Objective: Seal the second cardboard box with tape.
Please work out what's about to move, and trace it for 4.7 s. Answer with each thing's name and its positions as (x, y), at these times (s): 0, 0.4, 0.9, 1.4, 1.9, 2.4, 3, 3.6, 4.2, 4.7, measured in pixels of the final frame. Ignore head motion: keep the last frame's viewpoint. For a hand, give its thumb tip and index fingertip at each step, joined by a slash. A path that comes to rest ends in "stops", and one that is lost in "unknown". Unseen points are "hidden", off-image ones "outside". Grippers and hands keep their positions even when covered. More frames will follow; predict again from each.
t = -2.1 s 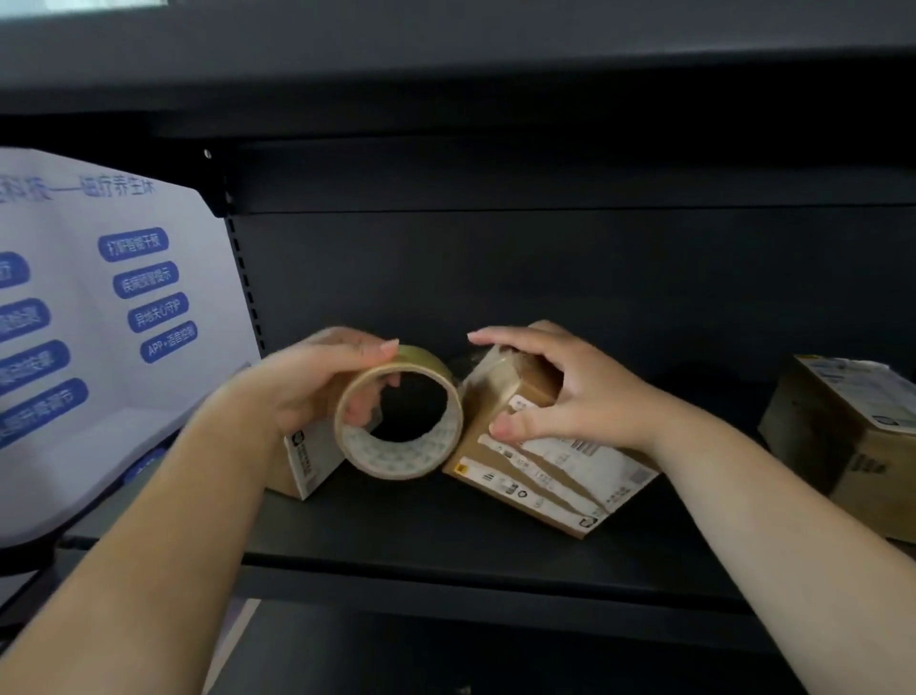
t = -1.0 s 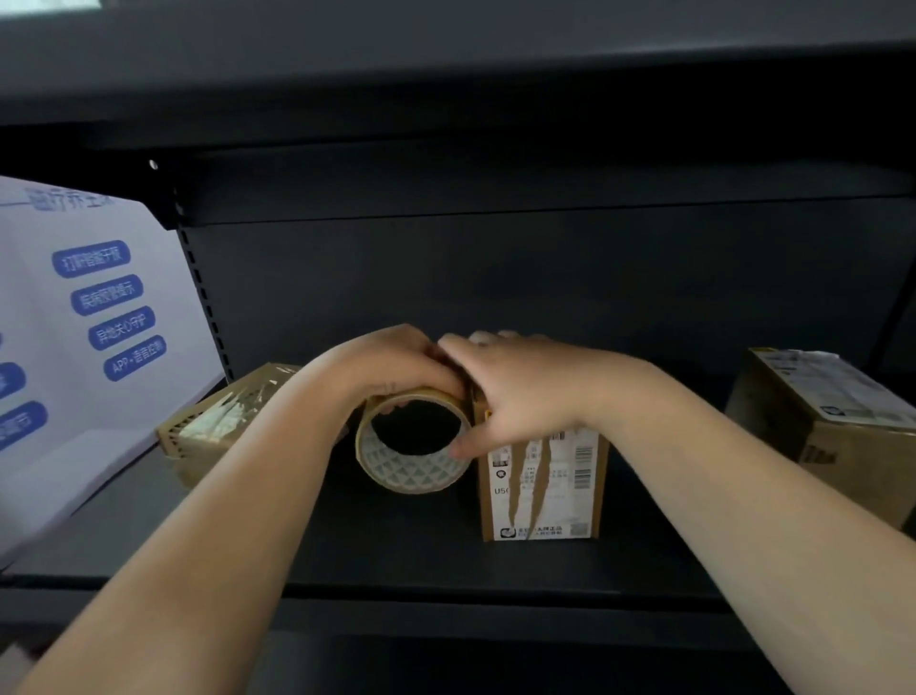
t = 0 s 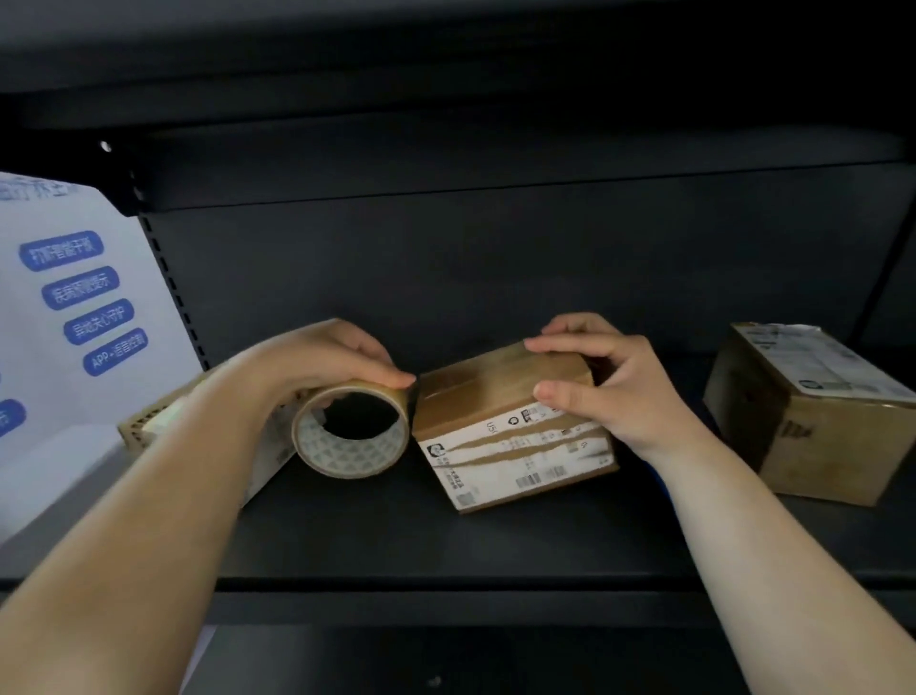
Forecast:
roll of yellowish packing tape: (351, 428) (369, 439) (371, 428) (318, 408) (421, 422) (394, 463) (437, 442) (479, 475) (499, 475) (491, 479)
small cardboard box with torn label: (512, 426) (509, 436) (507, 437) (478, 421) (533, 421) (494, 388) (514, 406) (514, 389) (522, 387) (523, 386)
left hand: (420, 384)/(407, 394) (438, 391)/(433, 399) (371, 382)/(390, 398) (374, 346)/(366, 369) (463, 346)/(468, 366) (437, 386)/(447, 392) (465, 374)/(477, 379) (534, 418)/(508, 386) (528, 418)/(526, 333) (532, 419)/(520, 327)
right hand: (533, 397)/(520, 348) (514, 441)/(499, 372) (414, 458)/(386, 344) (460, 393)/(430, 310) (563, 385)/(538, 339) (440, 450)/(476, 342) (502, 402)/(502, 331) (529, 374)/(510, 325) (538, 372)/(515, 324) (546, 355)/(520, 316)

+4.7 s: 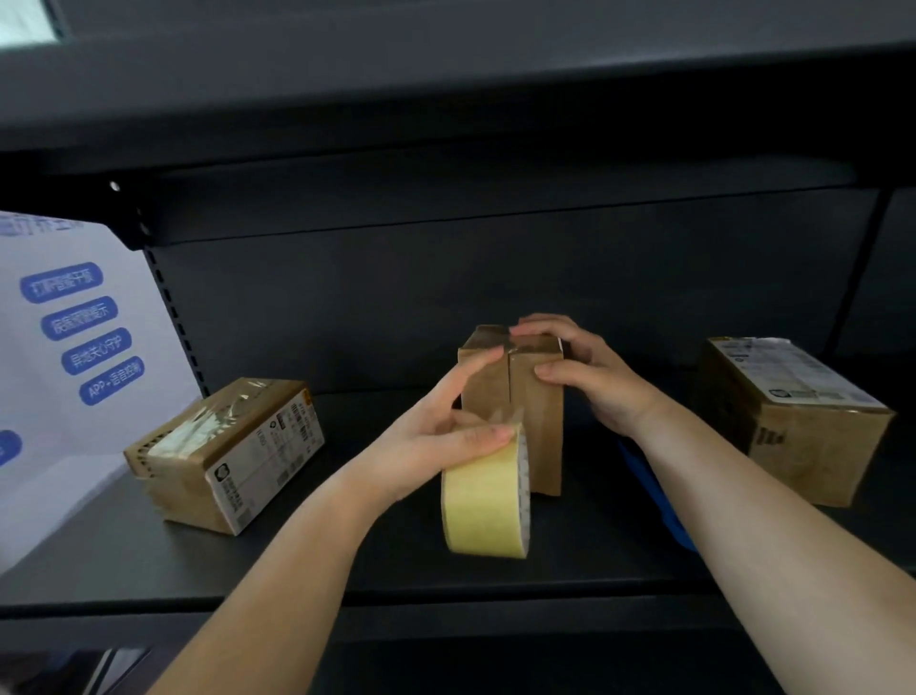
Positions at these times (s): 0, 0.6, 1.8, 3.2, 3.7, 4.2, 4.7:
roll of yellowish packing tape: (485, 490) (513, 509) (517, 499) (460, 518) (426, 513) (506, 502) (642, 454)
small cardboard box with torn label: (512, 401) (523, 397) (523, 397) (503, 401) (474, 401) (482, 397) (482, 397)
blue utility knife: (657, 494) (662, 497) (586, 390) hidden hidden (633, 464) outside
left hand: (521, 432)/(509, 346) (538, 449)/(523, 356) (542, 447)/(526, 351) (486, 467)/(451, 349) (452, 472)/(424, 347) (528, 493)/(518, 391) (649, 409)/(636, 346)
right hand: (533, 372)/(509, 335) (612, 460)/(641, 448) (581, 391)/(580, 374) (470, 403)/(470, 321) (448, 409)/(447, 318) (627, 482)/(650, 462) outside

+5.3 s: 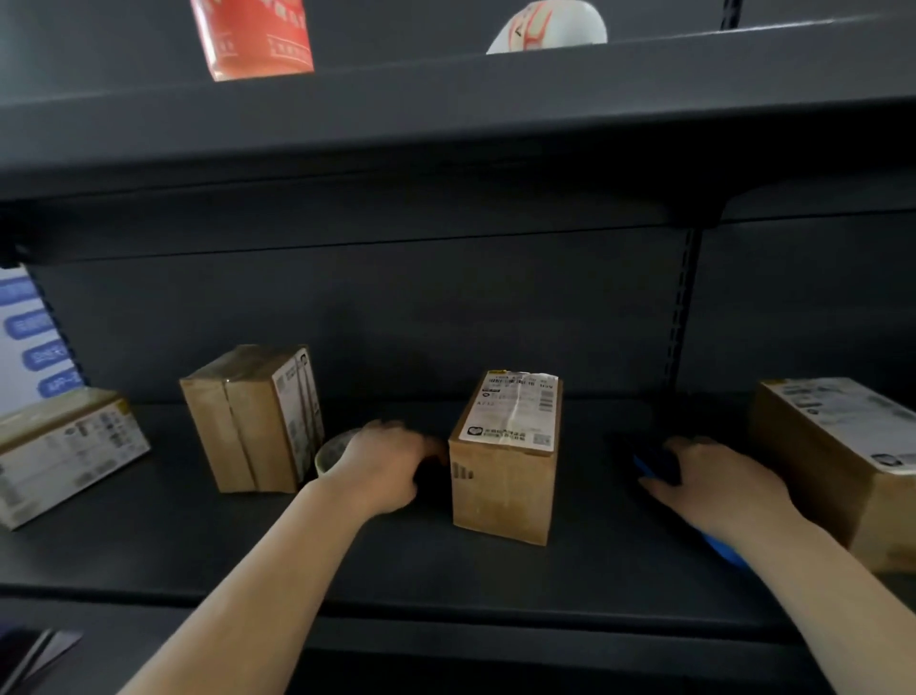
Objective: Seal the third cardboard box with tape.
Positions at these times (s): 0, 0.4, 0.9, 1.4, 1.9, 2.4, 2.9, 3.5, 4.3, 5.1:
roll of yellowish packing tape: (335, 456) (332, 456) (351, 470) (351, 470) (351, 470) (351, 470) (377, 487) (395, 466) (422, 463) (418, 471)
small cardboard box with punctured side: (507, 454) (507, 454) (505, 456) (484, 402) (492, 412) (503, 437) (536, 468) (529, 465) (513, 497) (514, 477)
blue utility knife: (690, 510) (687, 508) (658, 500) stops
left hand: (418, 467)/(449, 442) (437, 470)/(455, 465) (454, 439)/(448, 410) (441, 445)/(442, 404) (498, 484)/(459, 406) (488, 473)/(458, 424) (430, 452)/(380, 401) (433, 447)/(437, 430) (412, 446)/(407, 401) (419, 451)/(430, 445)
right hand: (633, 472)/(655, 439) (636, 438)/(655, 397) (544, 416)/(537, 405) (479, 512)/(522, 396) (514, 482)/(526, 400) (563, 426)/(556, 408) (612, 435)/(615, 401) (514, 495)/(515, 435) (452, 381)/(463, 403) (502, 362)/(507, 396)

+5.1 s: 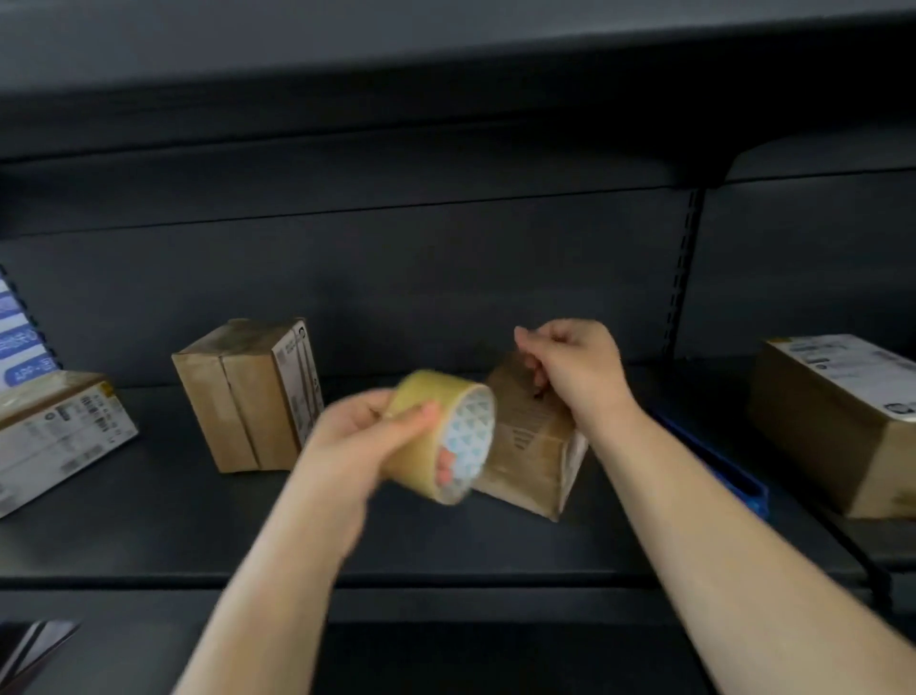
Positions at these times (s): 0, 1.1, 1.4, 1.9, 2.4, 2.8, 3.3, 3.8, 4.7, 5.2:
roll of yellowish packing tape: (437, 437) (375, 439) (373, 423) (367, 451) (376, 455) (394, 463) (389, 464) (340, 384) (414, 409) (435, 353)
small cardboard box with punctured side: (530, 441) (513, 422) (513, 422) (513, 422) (513, 422) (513, 422) (514, 430) (480, 429) (525, 415) (534, 400)
left hand: (442, 415)/(449, 410) (421, 356)/(406, 395) (403, 341)/(387, 389) (422, 380)/(417, 384) (427, 397)/(421, 403) (440, 405)/(439, 410) (437, 408)/(438, 412) (364, 345)/(356, 356) (465, 364)/(460, 374) (422, 300)/(441, 318)
right hand: (512, 327)/(518, 362) (532, 337)/(545, 349) (558, 321)/(568, 333) (556, 338)/(568, 348) (560, 359)/(574, 369) (579, 381)/(584, 380) (476, 489)/(404, 379) (396, 422)/(388, 309) (521, 405)/(512, 318) (498, 391)/(461, 284)

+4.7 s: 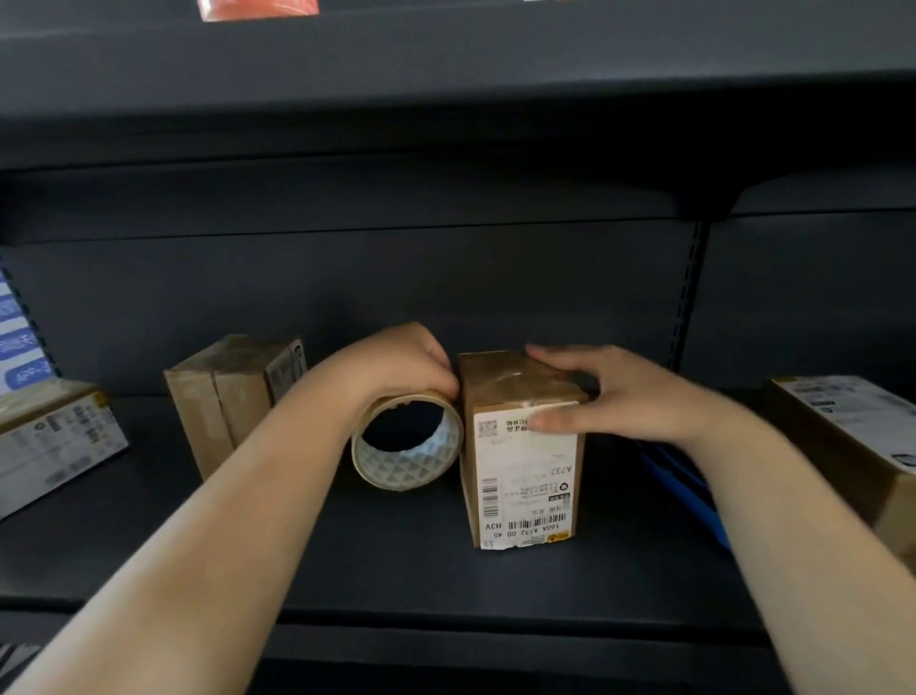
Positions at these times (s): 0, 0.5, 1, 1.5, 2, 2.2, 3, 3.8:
roll of yellowish packing tape: (408, 437) (429, 385) (394, 416) (378, 491) (407, 478) (386, 426) (461, 425) (387, 478)
small cardboard box with punctured side: (521, 449) (530, 435) (536, 450) (532, 457) (539, 452) (536, 435) (574, 446) (546, 450)
left hand: (461, 393)/(456, 403) (417, 332)/(437, 348) (429, 364)/(443, 377) (434, 444)/(432, 453) (464, 425)/(451, 439) (399, 379)/(408, 392) (522, 389)/(500, 392) (422, 446)/(420, 457)
right hand: (515, 441)/(511, 348) (492, 425)/(460, 313) (555, 441)/(528, 339) (561, 480)/(529, 395) (467, 469)/(430, 369) (498, 429)/(461, 329) (512, 449)/(470, 350) (600, 443)/(546, 364)

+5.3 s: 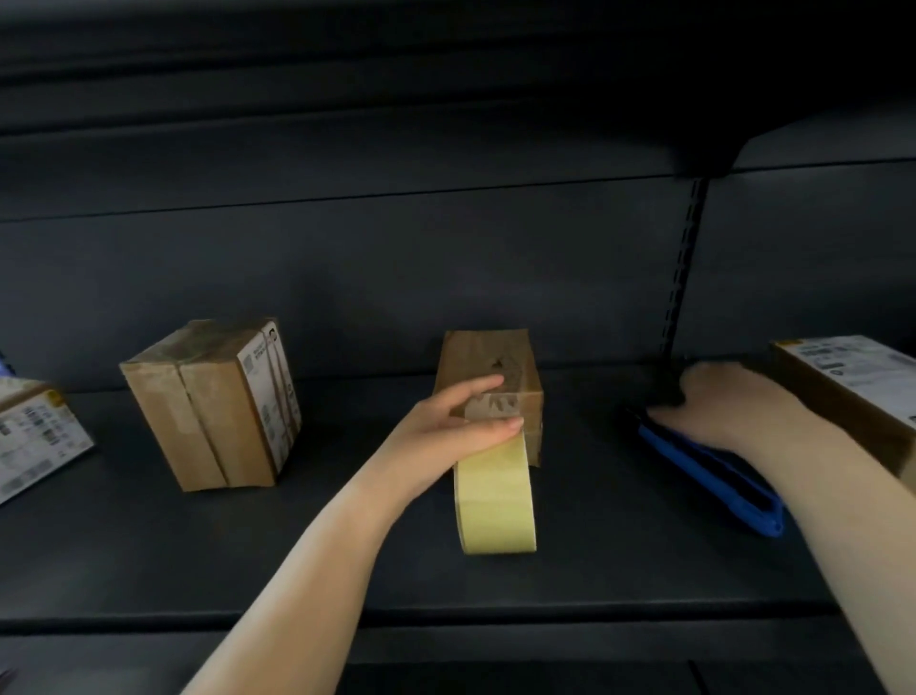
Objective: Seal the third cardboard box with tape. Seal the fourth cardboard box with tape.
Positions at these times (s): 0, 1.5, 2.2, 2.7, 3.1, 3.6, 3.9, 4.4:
roll of yellowish packing tape: (494, 492) (493, 495) (421, 528) (438, 532) (527, 503) (687, 442) (710, 446) (807, 573)
small cardboard box with punctured side: (490, 387) (481, 382) (469, 396) (447, 401) stops
blue utility knife: (711, 473) (711, 473) (711, 473) (673, 433) (806, 479) outside outside outside
left hand: (526, 418)/(517, 368) (512, 425)/(509, 374) (410, 436)/(431, 418) (448, 454)/(461, 414) (518, 410)/(534, 374) (666, 371)/(673, 338) (691, 375)/(700, 339) (882, 508)/(826, 433)
right hand: (639, 402)/(665, 397) (495, 381)/(479, 342) (450, 450)/(460, 352) (660, 453)/(674, 412) (732, 431)/(721, 377) outside outside outside

